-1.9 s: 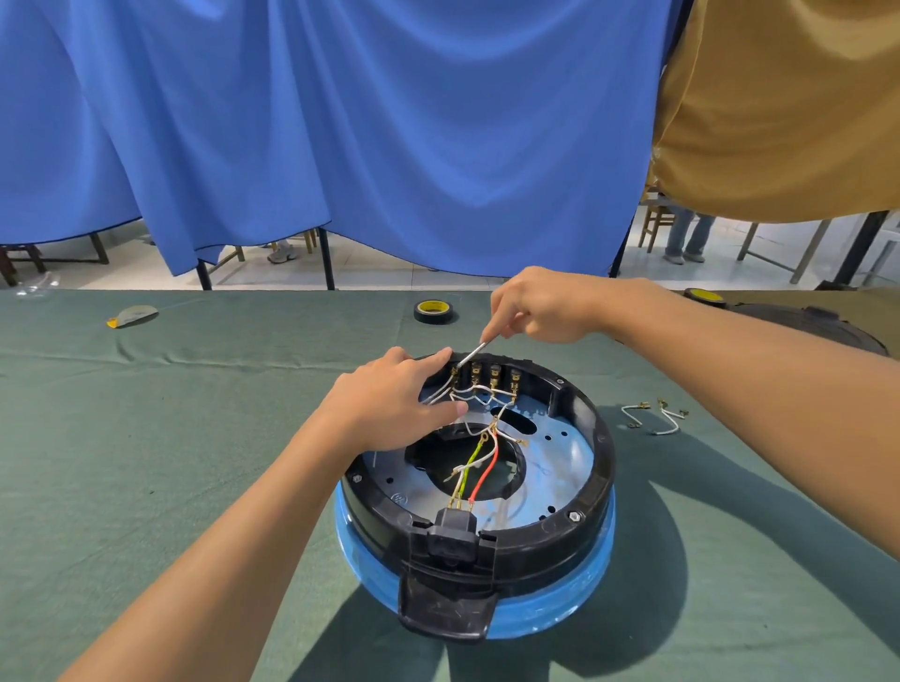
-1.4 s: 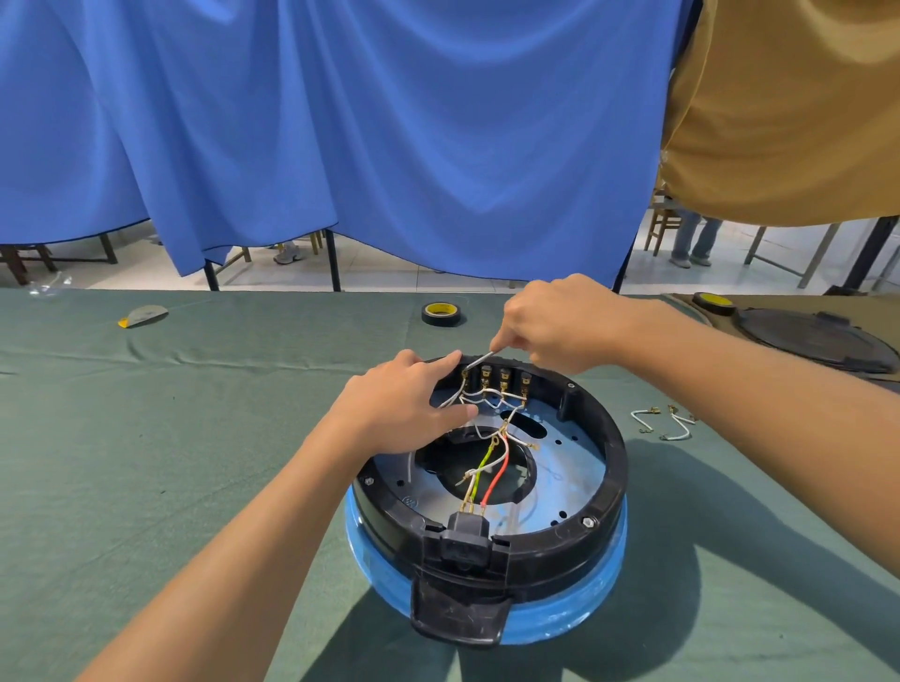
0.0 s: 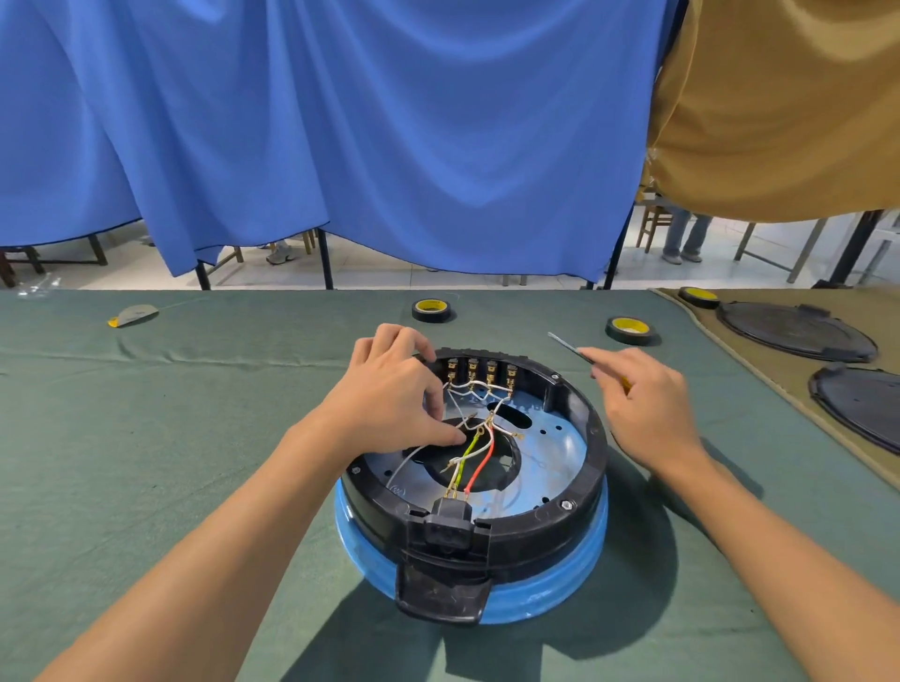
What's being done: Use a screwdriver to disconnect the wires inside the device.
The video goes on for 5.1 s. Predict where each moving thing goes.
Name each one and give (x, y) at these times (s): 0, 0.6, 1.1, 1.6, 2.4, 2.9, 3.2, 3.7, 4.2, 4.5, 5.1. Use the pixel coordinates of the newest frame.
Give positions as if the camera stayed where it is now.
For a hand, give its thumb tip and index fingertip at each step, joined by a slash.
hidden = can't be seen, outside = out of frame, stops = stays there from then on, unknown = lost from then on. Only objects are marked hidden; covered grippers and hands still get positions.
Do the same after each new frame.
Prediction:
yellow-handled screwdriver: (591, 360) (613, 362) (699, 347) (667, 374) (624, 362) (577, 386) (563, 372) (553, 379) (548, 357) (536, 356) (547, 378)
curved white wire: (413, 454) (418, 418) (619, 347) (637, 380) (634, 440) stops
left hand: (469, 434)/(439, 423) (473, 370)/(450, 387) (622, 279)/(610, 314) (646, 376)/(574, 335) (533, 409)/(511, 350) (509, 408)/(488, 342) stops
right hand: (601, 365)/(581, 344) (614, 366)/(605, 346) (636, 345)/(604, 344) (629, 415)/(632, 402) (617, 381)/(619, 369) (584, 386)/(563, 386) (585, 371)/(579, 377) (577, 374)/(568, 388) (575, 341)/(538, 357) (543, 346)/(524, 357) (577, 367)/(536, 370)

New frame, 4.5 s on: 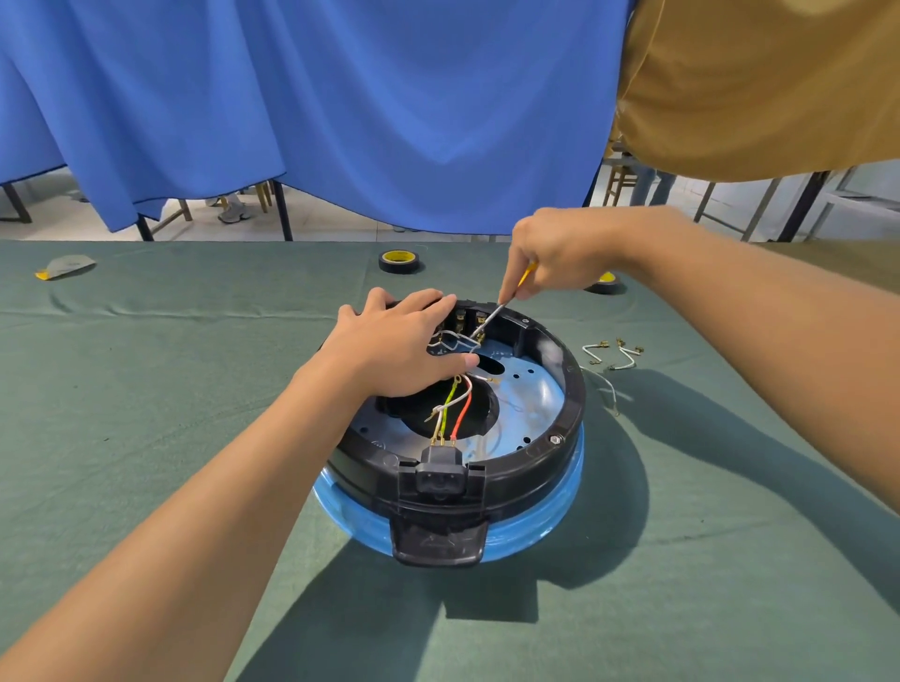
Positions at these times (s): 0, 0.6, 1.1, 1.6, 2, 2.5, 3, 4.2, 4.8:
yellow-handled screwdriver: (508, 300) (519, 320) (530, 316) (506, 314) (491, 309) (495, 283) (491, 305) (474, 308) (476, 291)
left hand: (480, 355)/(457, 291) (479, 356)/(457, 291) (478, 355)/(456, 290) (475, 349)/(442, 288) (463, 354)/(447, 285) (463, 352)/(446, 287) (461, 357)/(447, 287) (449, 345)/(426, 285) (448, 348)/(426, 285)
right hand: (514, 289)/(496, 301) (548, 308)/(508, 313) (558, 304)/(516, 309) (536, 308)/(524, 318) (535, 296)/(535, 315) (505, 269)/(484, 288) (520, 288)/(482, 301) (494, 293)/(470, 306) (492, 276)/(466, 292)

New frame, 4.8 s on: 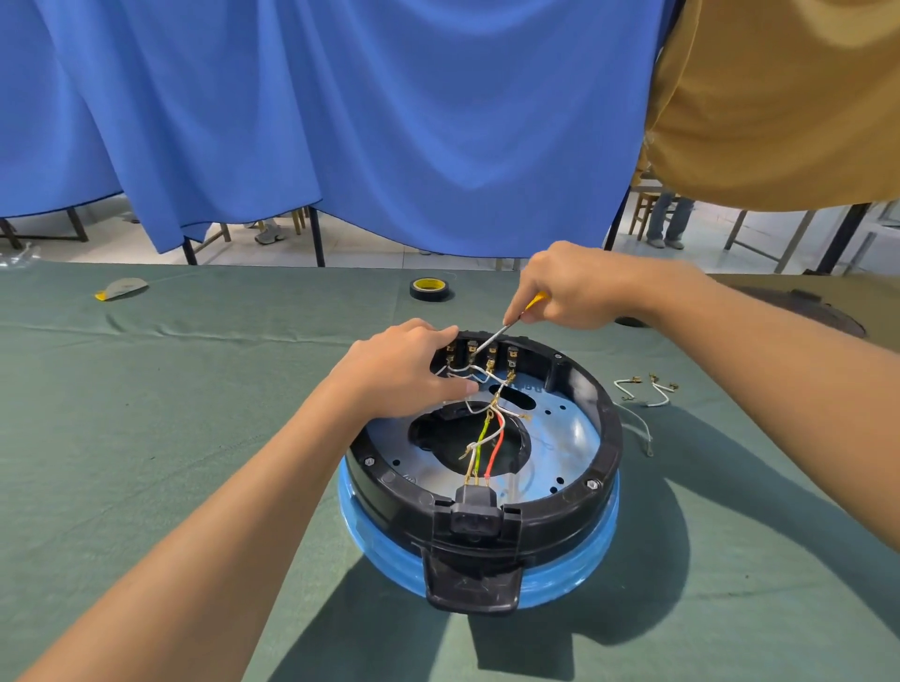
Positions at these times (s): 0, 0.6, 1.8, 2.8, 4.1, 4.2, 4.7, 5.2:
yellow-handled screwdriver: (509, 323) (509, 327) (506, 318) (514, 355) (510, 352) (512, 348) (516, 341) (496, 343)
left hand: (480, 380)/(459, 316) (482, 379)/(458, 316) (488, 385)/(470, 319) (487, 384)/(469, 316) (489, 383)/(470, 318) (488, 385)/(470, 319) (471, 378)/(447, 313) (411, 353)/(439, 341)
right hand: (525, 310)/(499, 324) (529, 312)/(496, 329) (520, 301)/(496, 318) (543, 352)/(512, 341) (544, 347)/(508, 348) (546, 335)/(506, 341) (541, 335)/(508, 336) (521, 333)/(504, 341)

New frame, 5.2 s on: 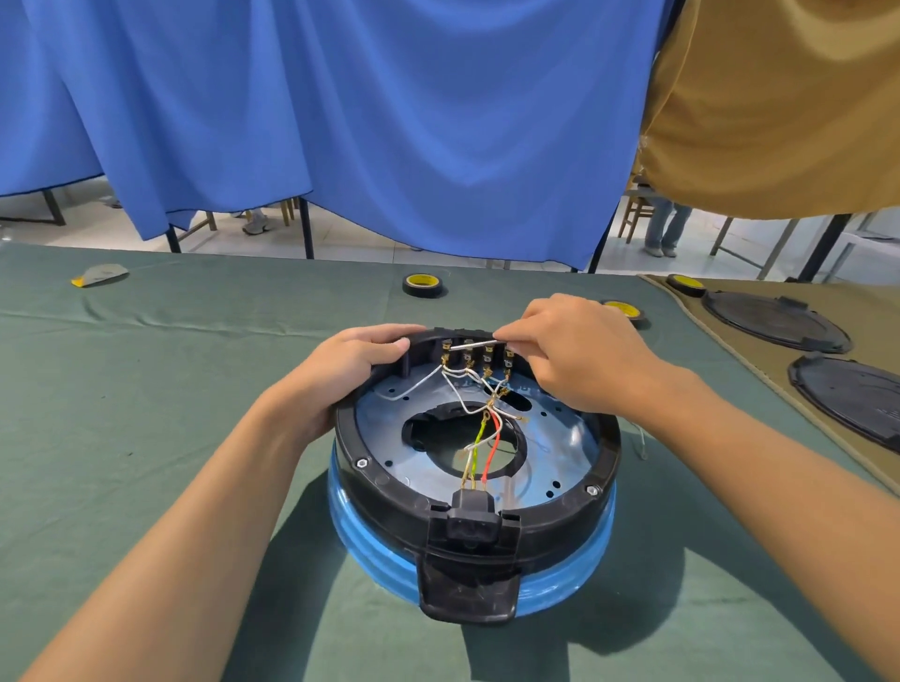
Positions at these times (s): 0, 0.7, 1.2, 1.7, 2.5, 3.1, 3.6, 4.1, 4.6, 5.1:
yellow-handled screwdriver: (492, 342) (481, 336) (489, 323) (489, 335) (480, 370) (502, 325) (708, 349) (712, 420) (716, 420) (731, 414)
round black and blue appliance: (474, 471) (479, 472) (479, 472) (481, 472) (476, 471) (476, 468) (464, 467) (461, 465) stops
white wire with three terminals: (440, 368) (440, 368) (440, 368) (440, 368) (447, 384) (445, 343) (629, 352) (660, 442) (654, 435) (684, 435)
left hand: (404, 349)/(434, 338) (417, 335)/(441, 331) (415, 338)/(443, 326) (413, 341)/(444, 326) (414, 337)/(443, 325) (412, 340)/(442, 327) (414, 330)/(432, 328) (515, 353)/(505, 325) (494, 351)/(499, 322) (447, 348)/(458, 320)
right hand: (518, 331)/(500, 339) (508, 324)/(477, 331) (511, 307)/(475, 326) (509, 321)/(475, 332) (461, 380)/(475, 359) (473, 334)/(483, 345) (661, 357)/(671, 368) (681, 430)/(681, 428) (681, 422)/(680, 419) (704, 413)/(702, 408)

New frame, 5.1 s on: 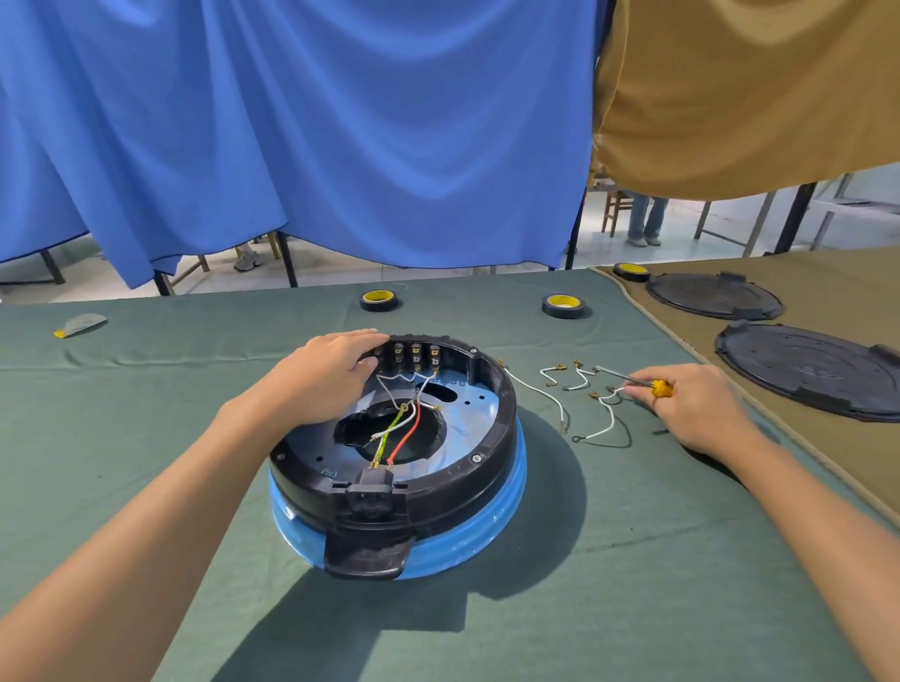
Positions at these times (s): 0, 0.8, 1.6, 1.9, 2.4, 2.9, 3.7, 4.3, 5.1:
yellow-handled screwdriver: (648, 385) (516, 354) (477, 357) (475, 357) (469, 341) (465, 340) (456, 335) (461, 346) (454, 354)
round black and blue appliance: (397, 453) (402, 477) (417, 488) (417, 490) (415, 484) stops
left hand: (374, 354)/(388, 328) (389, 341)/(388, 352) (392, 348)/(418, 337) (393, 347)/(423, 335) (394, 348)/(432, 342) (392, 347)/(429, 341) (393, 346)/(430, 340) (392, 345)/(429, 345) (391, 350)/(414, 346)
right hand: (624, 387)/(625, 383) (519, 352)/(514, 362) (468, 354)/(468, 366) (468, 354)/(464, 362) (467, 338)/(457, 347) (467, 335)/(453, 347) (457, 321)/(451, 334) (460, 337)/(452, 348) (452, 353)/(441, 354)

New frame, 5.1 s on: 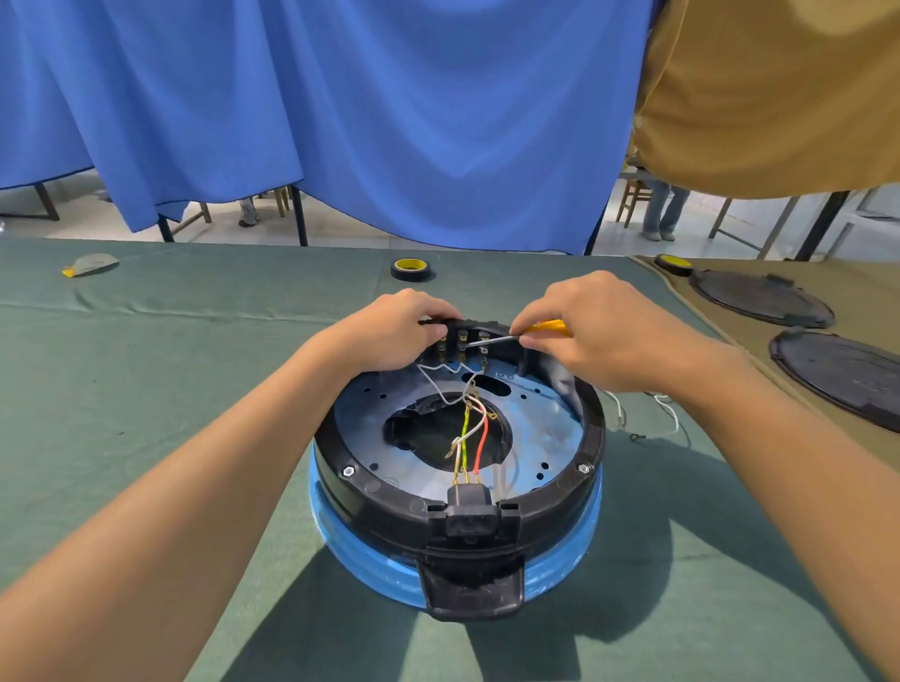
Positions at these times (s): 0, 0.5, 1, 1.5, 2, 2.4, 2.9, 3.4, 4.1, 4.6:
yellow-handled screwdriver: (520, 335) (512, 337) (507, 330) (501, 313) (500, 318) (497, 310) (507, 320) (503, 330) (502, 343) (495, 326)
left hand: (442, 323)/(464, 321) (441, 322)/(463, 318) (442, 321)/(462, 319) (441, 322)/(463, 321) (444, 324)/(464, 323) (442, 322)/(464, 319) (443, 323)/(465, 319) (442, 322)/(464, 321) (432, 320)/(443, 318) (431, 321)/(449, 321)
right hand: (520, 333)/(504, 334) (511, 334)/(494, 335) (520, 327)/(492, 333) (501, 303)/(491, 316) (505, 304)/(495, 318) (496, 298)/(490, 310) (510, 312)/(495, 324) (502, 326)/(492, 339) (500, 338)/(485, 340) (500, 324)/(481, 333)

